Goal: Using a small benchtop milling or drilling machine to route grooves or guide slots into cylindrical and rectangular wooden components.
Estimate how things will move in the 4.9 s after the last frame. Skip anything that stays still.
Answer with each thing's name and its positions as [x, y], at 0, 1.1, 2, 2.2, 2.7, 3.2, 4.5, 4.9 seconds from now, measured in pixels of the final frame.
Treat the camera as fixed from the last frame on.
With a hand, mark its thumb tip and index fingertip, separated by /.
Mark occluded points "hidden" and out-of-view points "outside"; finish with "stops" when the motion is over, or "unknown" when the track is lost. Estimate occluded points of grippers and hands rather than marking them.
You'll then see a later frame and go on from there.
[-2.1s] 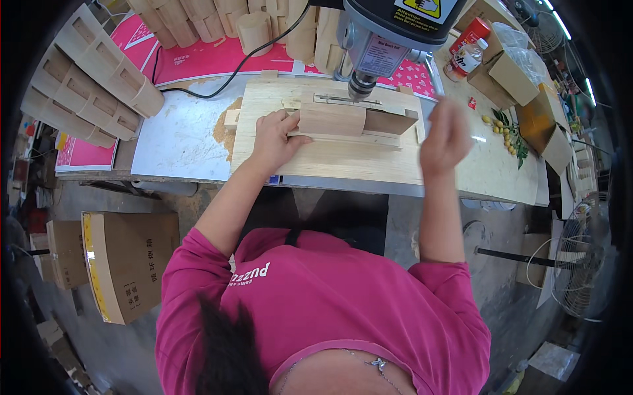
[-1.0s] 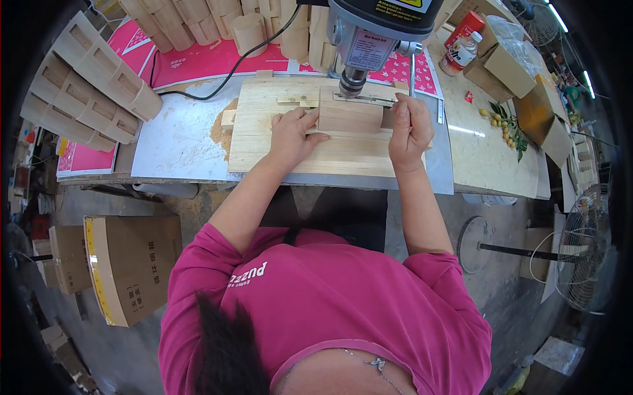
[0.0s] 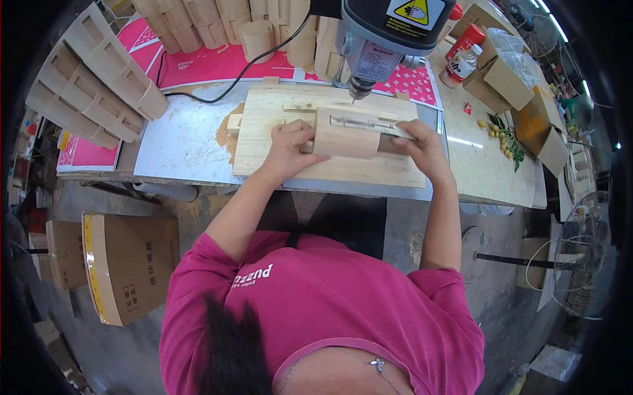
grooved wooden cylinder: [347, 136] [159, 136] [137, 124] stops
grooved wooden cylinder: [257, 41] [257, 41] [257, 41] [257, 41] [257, 41] [219, 29] [312, 175] [312, 166]
wooden sliding jig with metal guide: [390, 148] [352, 174] [352, 171] [348, 170] [351, 175] [349, 176] [364, 173] [364, 172]
left hand: [322, 159]/[314, 139] [176, 143]/[159, 138] [151, 128]/[122, 130] [161, 117]/[127, 124] [266, 46]/[235, 35] [237, 33]/[197, 19] [312, 191]/[330, 125] [290, 184]/[265, 141]
right hand: [396, 141]/[397, 125] [392, 173]/[394, 157] [393, 172]/[395, 157] [391, 172]/[393, 156] [388, 179]/[391, 163] [387, 181]/[389, 165] [385, 170]/[387, 152] [394, 172]/[402, 150]

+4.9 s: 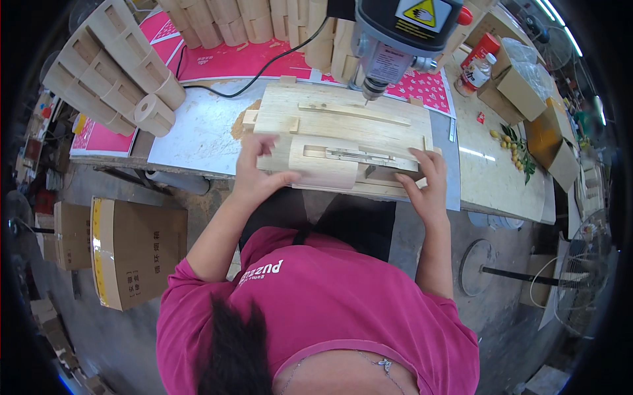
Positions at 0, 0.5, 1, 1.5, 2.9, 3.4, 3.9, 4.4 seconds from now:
grooved wooden cylinder: [323, 163] [351, 155] [348, 117] [350, 118] [341, 124] [366, 122] [361, 128] [352, 125]
wooden sliding jig with metal guide: [374, 174] [395, 166] [393, 132] [396, 135] [385, 136] [409, 138] [390, 140] [387, 138]
drill press feed lever with red knob: [455, 30] [455, 30] [455, 30] [455, 30] [458, 49] [468, 45] [428, 95] [451, 53]
left hand: [301, 180]/[279, 135] [327, 182]/[323, 148] [326, 145]/[323, 116] [322, 147]/[321, 120] [321, 148]/[319, 131] [342, 148]/[342, 118] [339, 150]/[337, 130] [333, 147]/[330, 130]
right hand: [404, 175]/[412, 154] [403, 164]/[420, 148] [399, 134]/[417, 116] [483, 14]/[482, 6] [455, 32]/[454, 47] [468, 27]/[466, 41] [413, 121]/[413, 114] [444, 40]/[445, 53]

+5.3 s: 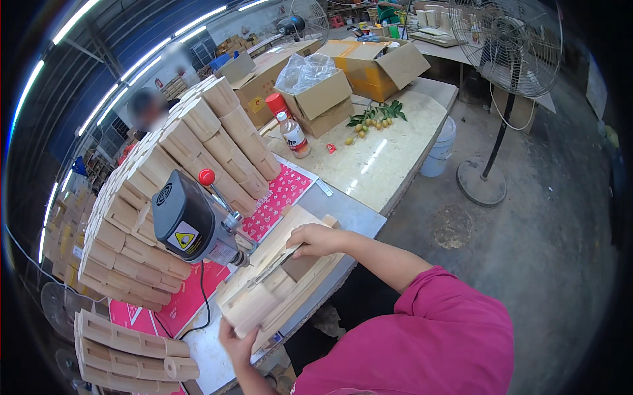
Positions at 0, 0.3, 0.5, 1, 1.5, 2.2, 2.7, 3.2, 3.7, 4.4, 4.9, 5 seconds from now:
grooved wooden cylinder: [249, 308] [238, 343] [260, 327] [282, 301] [284, 282] [269, 275] [268, 276] [269, 276] [270, 274] [275, 267] [263, 284] [261, 280]
wooden sliding jig with metal guide: [289, 269] [291, 295] [298, 285] [307, 276] [308, 262] [293, 251] [293, 252] [294, 252] [295, 249] [297, 246] [297, 234] [297, 234]
drill press feed lever with red knob: [217, 195] [217, 195] [217, 195] [217, 195] [217, 195] [217, 195] [229, 201] [258, 221] [225, 198] [247, 226] [251, 232] [231, 212]
left hand: [256, 327]/[238, 314] [220, 349]/[225, 347] [238, 331]/[247, 338] [264, 311]/[268, 311] [293, 308]/[269, 297] [277, 302]/[258, 291] [276, 303]/[259, 291] [277, 302]/[260, 292] [278, 301]/[261, 291] [282, 291]/[267, 283] [274, 296]/[264, 287] [273, 296]/[263, 289]
right hand: [296, 259]/[289, 249] [308, 272]/[297, 263] [310, 264]/[299, 257] [310, 264]/[300, 257] [312, 251]/[301, 238] [253, 197]/[248, 175] [214, 182]/[220, 178] [277, 239]/[264, 231] [201, 179]/[213, 177] [260, 238]/[259, 235] [254, 250]/[261, 246] [225, 230]/[239, 229]

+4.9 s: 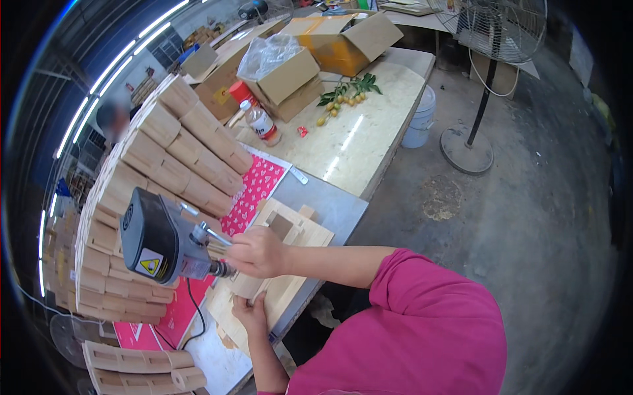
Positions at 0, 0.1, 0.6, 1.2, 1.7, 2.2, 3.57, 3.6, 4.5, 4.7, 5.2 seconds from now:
grooved wooden cylinder: [249, 283] [247, 280] [244, 272] [225, 334] [253, 328] [267, 300] [254, 274] [254, 274] [254, 276] [257, 272] [262, 263]
wooden sliding jig with metal guide: [277, 227] [277, 228] [262, 247] [268, 285] [284, 279] [293, 270] [276, 247] [275, 247] [276, 249] [277, 244] [282, 235]
drill press feed lever with red knob: [223, 240] [197, 222] [179, 203] [179, 203] [179, 203] [179, 203] [170, 201] [171, 200] [221, 240] [178, 237] [188, 252]
left hand: [262, 295]/[250, 287] [261, 295]/[250, 290] [256, 290]/[245, 284] [232, 354]/[214, 342] [233, 334]/[244, 340] [252, 316]/[259, 313] [265, 300]/[246, 290] [265, 300]/[246, 290] [265, 302]/[246, 291] [269, 295]/[249, 285] [271, 289]/[255, 283]
right hand: [229, 258]/[236, 253] [195, 242]/[209, 239] [188, 210]/[189, 196] [271, 273]/[262, 263] [292, 258]/[279, 249] [293, 258]/[281, 250] [163, 171]/[169, 173] [165, 169]/[175, 176] [243, 240]/[242, 241] [174, 192]/[183, 191] [198, 217]/[207, 218]

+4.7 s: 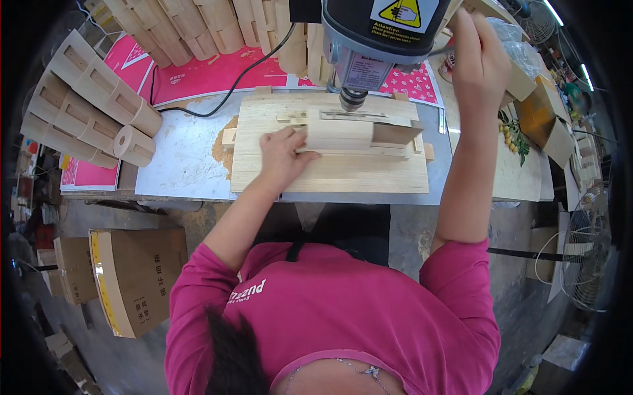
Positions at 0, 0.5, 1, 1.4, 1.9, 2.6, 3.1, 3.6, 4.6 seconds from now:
grooved wooden cylinder: [339, 130] [354, 130] [358, 130] [355, 128] [354, 135] [194, 161] [178, 157] [105, 129] [116, 120]
wooden sliding jig with metal guide: [388, 138] [400, 140] [393, 141] [400, 139] [394, 145] [350, 177] stops
drill press feed lever with red knob: [444, 49] [443, 75] [422, 100] [453, 42] [459, 29] stops
left hand: [320, 157]/[317, 130] [329, 156]/[324, 135] [331, 156]/[328, 130] [332, 156]/[329, 130] [332, 161]/[329, 138] [184, 159]/[178, 157] [196, 165]/[169, 165] [117, 134]/[101, 138] [135, 124]/[108, 127]
right hand: [463, 24]/[460, 33] [458, 66]/[453, 75] [407, 126]/[405, 119] outside/[454, 9] [400, 136]/[402, 125] [394, 169]/[394, 152] stops

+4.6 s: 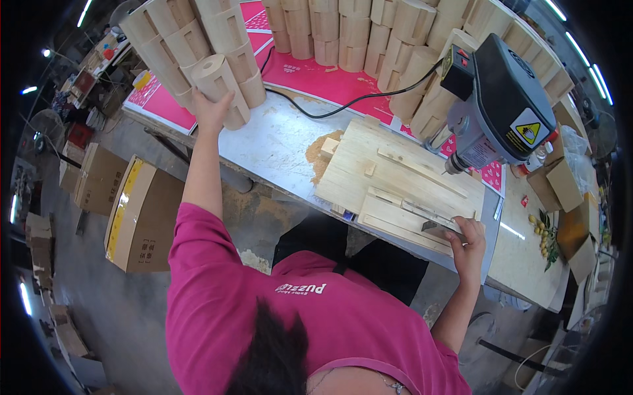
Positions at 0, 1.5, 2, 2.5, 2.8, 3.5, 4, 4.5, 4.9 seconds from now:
grooved wooden cylinder with dark streak: [413, 21] [399, 20] [355, 170] [365, 203] [379, 207] [408, 212] [416, 177] stops
wooden sliding jig with metal guide: [411, 221] [411, 223] [412, 224] [417, 226] [421, 225] [437, 232] [446, 200] stops
left hand: [231, 93]/[203, 82] [399, 29]/[381, 16] [357, 157]/[358, 139] [375, 191]/[378, 177] [393, 191]/[394, 184] [385, 234]/[383, 199] [387, 195]/[392, 166] stops
right hand: [448, 234]/[456, 220] [441, 237]/[449, 223] [446, 234]/[454, 220] [445, 231]/[453, 216] [444, 231]/[452, 215] [444, 232]/[462, 221] [451, 200]/[467, 189] [557, 130]/[555, 120] [542, 113]/[541, 123]

